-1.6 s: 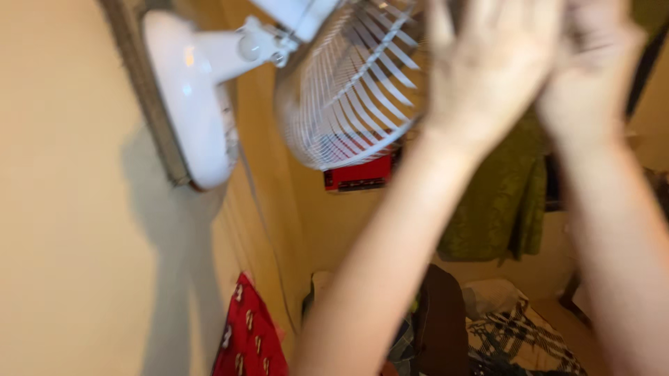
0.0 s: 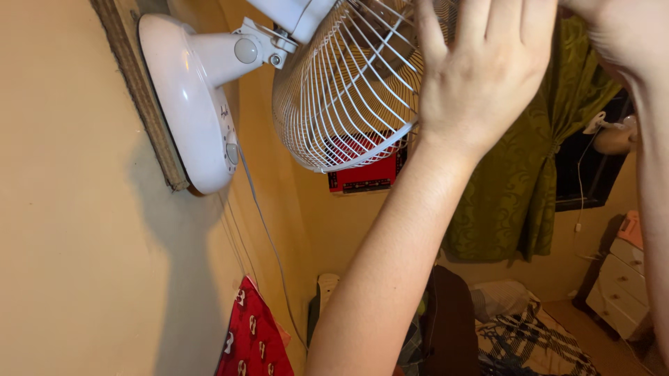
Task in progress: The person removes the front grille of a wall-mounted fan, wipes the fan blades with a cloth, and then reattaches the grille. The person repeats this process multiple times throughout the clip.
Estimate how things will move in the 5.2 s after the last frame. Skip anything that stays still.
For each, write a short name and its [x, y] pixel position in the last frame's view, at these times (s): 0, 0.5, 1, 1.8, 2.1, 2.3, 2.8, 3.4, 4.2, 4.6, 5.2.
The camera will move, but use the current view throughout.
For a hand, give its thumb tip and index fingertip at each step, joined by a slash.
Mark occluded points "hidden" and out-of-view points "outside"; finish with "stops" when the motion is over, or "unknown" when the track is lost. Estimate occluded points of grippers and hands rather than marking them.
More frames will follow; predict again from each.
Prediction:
white fan with wire grille: [358, 75] [351, 77] [364, 93] [364, 100] [363, 101] [362, 101] [362, 98] [358, 82] [364, 58] [343, 128] [343, 128]
left hand: outside [508, 6]/outside [335, 185]/[304, 175] [325, 184]/[301, 164] [323, 181]/[307, 166] [324, 178]/[307, 167] [322, 179]/[285, 159] [355, 150]/[283, 103] [382, 118]/[304, 71] [398, 192]/[340, 155] [405, 261]/[363, 232]
right hand: outside [543, 1]/outside [407, 166]/[416, 157] [355, 186]/[369, 158] [352, 184]/[375, 150] [351, 182]/[373, 153] [365, 173]/[401, 132] [344, 155]/[405, 94] [375, 121]/[434, 33] [389, 203]/[438, 133] [395, 272]/[428, 231]

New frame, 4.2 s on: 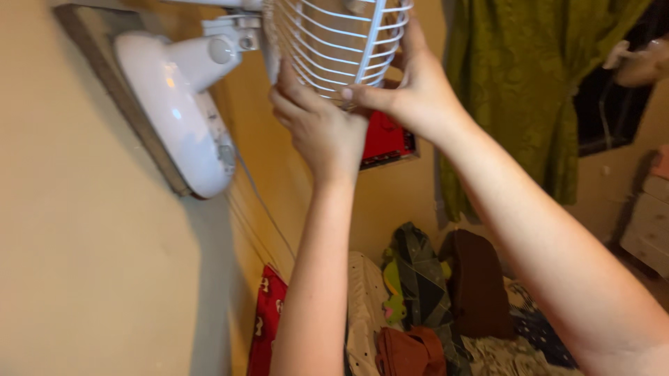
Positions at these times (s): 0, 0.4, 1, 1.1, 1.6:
white fan with wire grille: [334, 37] [327, 105] [327, 105] [327, 105] hidden
left hand: [360, 90]/[280, 59] [386, 156]/[324, 130] [403, 219]/[360, 198] [402, 221]/[361, 200] [371, 228]/[328, 209]
right hand: [352, 94]/[394, 0] [378, 167]/[414, 96] [397, 231]/[423, 190] [397, 232]/[423, 191] [376, 236]/[394, 196]

